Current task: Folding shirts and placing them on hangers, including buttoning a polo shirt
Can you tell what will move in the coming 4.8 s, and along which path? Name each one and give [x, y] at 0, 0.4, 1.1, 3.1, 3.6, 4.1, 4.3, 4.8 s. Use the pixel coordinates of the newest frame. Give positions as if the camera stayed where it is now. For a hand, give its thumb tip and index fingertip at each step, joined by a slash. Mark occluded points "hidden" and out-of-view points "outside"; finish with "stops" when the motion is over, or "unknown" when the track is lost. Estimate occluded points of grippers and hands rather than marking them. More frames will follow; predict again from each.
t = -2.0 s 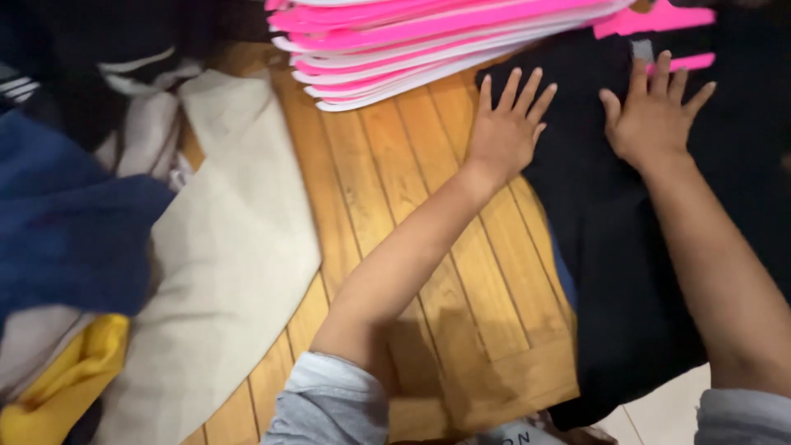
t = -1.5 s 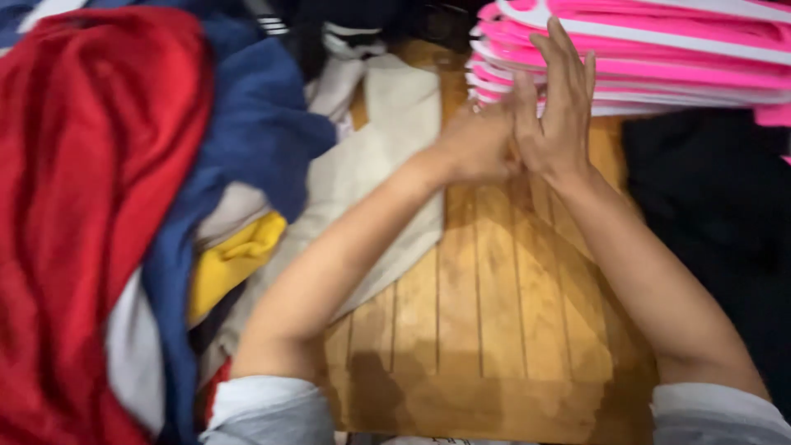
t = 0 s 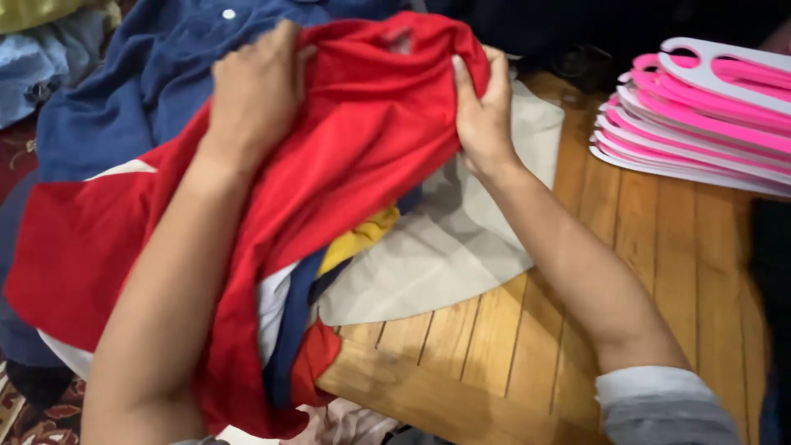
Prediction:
red and white T-shirt: [315, 185] [497, 255] [595, 290] outside outside [705, 294] [652, 282] [613, 278]
left hand: [309, 47]/[291, 49] [541, 128]/[532, 126] [570, 148]/[559, 149] [783, 301]/outside [749, 242]/[748, 217] [562, 124]/[554, 124] [502, 128]/[472, 138] [509, 168]/[498, 146]
right hand: [461, 57]/[466, 56] [694, 170]/[710, 164] [756, 242]/[774, 236] unknown

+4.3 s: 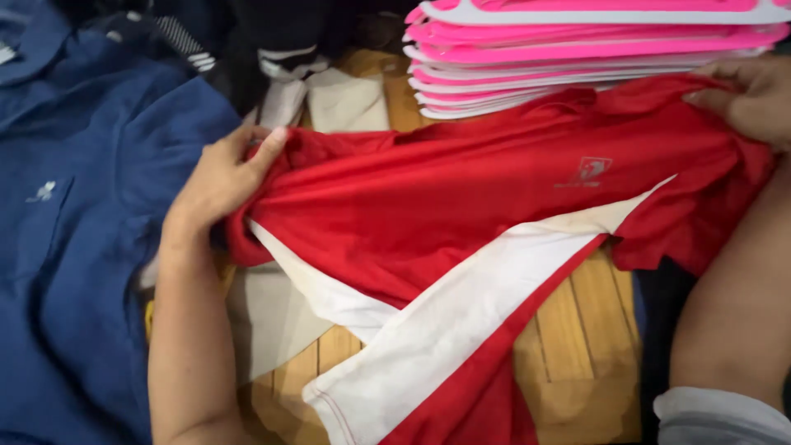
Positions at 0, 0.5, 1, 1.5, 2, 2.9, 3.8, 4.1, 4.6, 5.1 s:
red and white T-shirt: [476, 235] [466, 242] [443, 233] [445, 238] [453, 211] [439, 222] [438, 244] [434, 236] [440, 243] [445, 252]
left hand: [291, 136]/[278, 153] [353, 158]/[335, 140] [326, 135]/[322, 102] [340, 331]/[351, 291] [263, 161]/[281, 148] [357, 187]/[341, 188] [296, 252]/[294, 233] [343, 195]/[331, 153] [346, 268]/[351, 257] [339, 214]/[320, 188]
right hand: [687, 89]/[684, 79] [545, 136]/[541, 100] [544, 125]/[535, 95] [509, 313]/[502, 290] [607, 140]/[612, 137] [415, 185]/[398, 179] [626, 276]/[617, 259] [510, 217]/[513, 175] [562, 256]/[548, 266] [543, 225]/[538, 208]

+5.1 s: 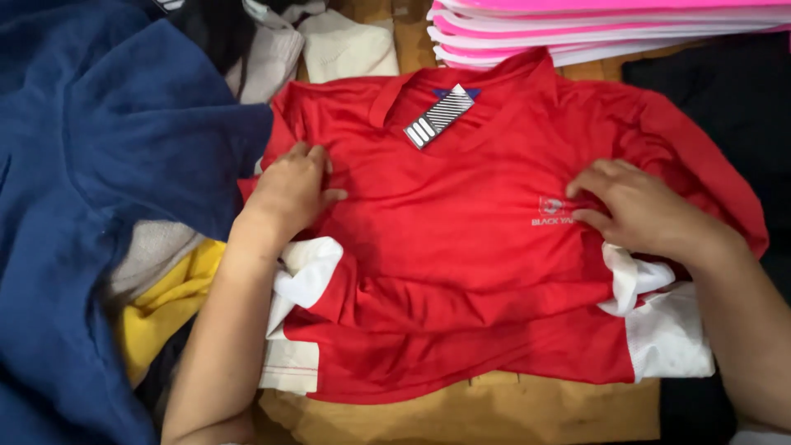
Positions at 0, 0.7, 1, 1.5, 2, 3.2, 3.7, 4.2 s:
red and white T-shirt: [463, 241] [475, 255] [478, 246] [475, 244] [478, 254] [471, 256] [470, 254] [478, 252]
white plastic hanger: hidden hidden hidden hidden outside outside [603, 22] [593, 101]
left hand: [345, 195]/[323, 164] [369, 141]/[346, 116] [347, 109]/[330, 109] [295, 122]/[281, 112] [402, 116]/[391, 91] [442, 173]/[432, 139] [422, 129]/[432, 123] [401, 122]/[374, 106]
right hand: [576, 215]/[570, 194] [576, 141]/[588, 113] [627, 112]/[638, 103] [651, 105]/[678, 93] [556, 132]/[555, 112] outside [652, 74]/[681, 28] [629, 110]/[645, 54]

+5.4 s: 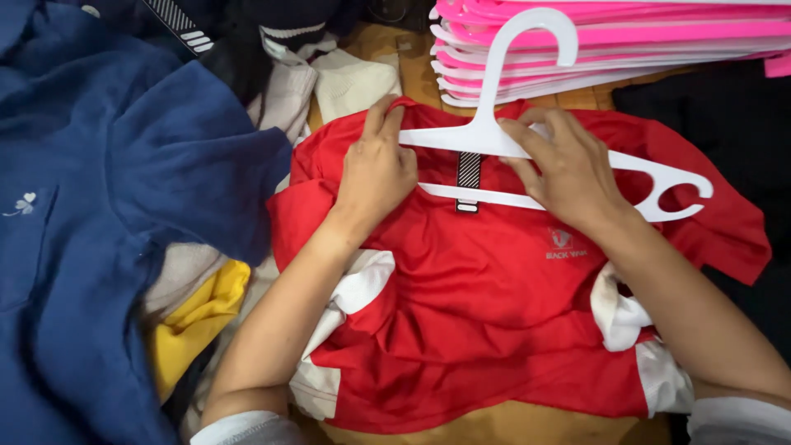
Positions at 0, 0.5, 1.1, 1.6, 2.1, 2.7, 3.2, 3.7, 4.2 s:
white plastic hanger: [494, 155] [453, 146] [458, 148] [425, 120] [420, 121] [418, 111] [414, 115] [420, 119] [434, 127]
left hand: [401, 158]/[401, 113] [426, 154]/[427, 117] [400, 114]/[406, 118] [407, 124]/[378, 114] [400, 120]/[369, 116] [393, 115]/[358, 120] [395, 120]/[344, 139] [394, 128]/[350, 143] [410, 128]/[365, 139]
right hand: [512, 159]/[501, 126] [464, 150]/[451, 124] [472, 146]/[465, 123] [488, 170]/[494, 164] [487, 191]/[484, 168] [574, 175]/[598, 178] [602, 152]/[641, 131] [605, 155]/[657, 107] [548, 173]/[533, 159]

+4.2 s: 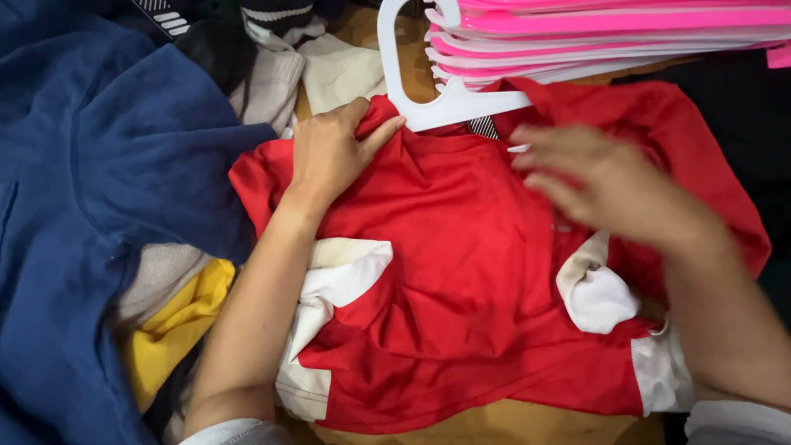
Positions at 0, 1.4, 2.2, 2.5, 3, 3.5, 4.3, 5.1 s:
red and white T-shirt: [476, 253] [475, 242] [474, 222] [476, 223] [474, 237] [478, 225] [474, 226] [472, 229]
white plastic hanger: [426, 117] [454, 103] [484, 42] [465, 57] [458, 75] [455, 56] [453, 65] [464, 65]
left hand: [402, 118]/[354, 130] [374, 129]/[338, 83] [259, 120]/[261, 65] [432, 145]/[455, 123] [468, 198]/[467, 195] [350, 76]/[317, 67] [346, 81]/[323, 69] [365, 148]/[353, 131]
right hand: [545, 167]/[530, 152] [612, 104]/[621, 88] [667, 62]/[691, 57] [649, 68]/[674, 67] [635, 78]/[660, 76] [652, 79]/[693, 41] [639, 76]/[652, 55] [613, 77]/[634, 50]

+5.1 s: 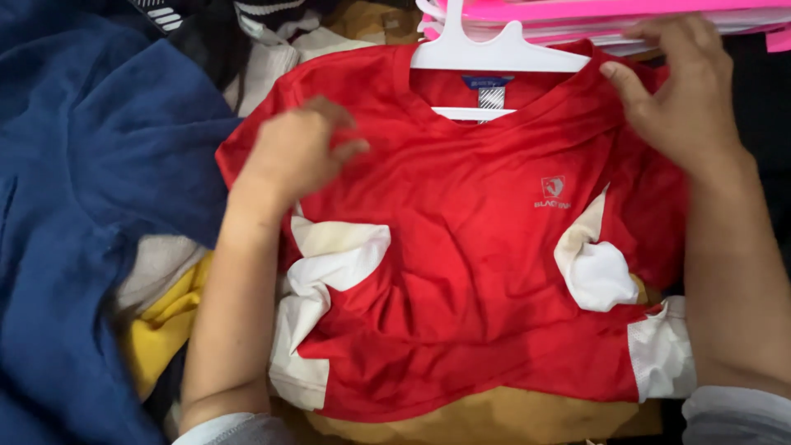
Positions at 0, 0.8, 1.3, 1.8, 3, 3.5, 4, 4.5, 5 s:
red and white T-shirt: [470, 222] [473, 235] [465, 228] [473, 240] [485, 211] [463, 204] [497, 260] [488, 241] [484, 235]
left hand: [361, 144]/[349, 127] [325, 271]/[278, 252] [422, 205]/[415, 178] [321, 255]/[273, 242] [310, 173]/[290, 192] [175, 134]/[173, 122] [254, 202]/[248, 190] [359, 269]/[330, 263] [344, 311]/[367, 293]
right hand: [606, 68]/[627, 40] [648, 224]/[664, 220] outside [683, 219]/[691, 247] [701, 163]/[711, 156] unknown

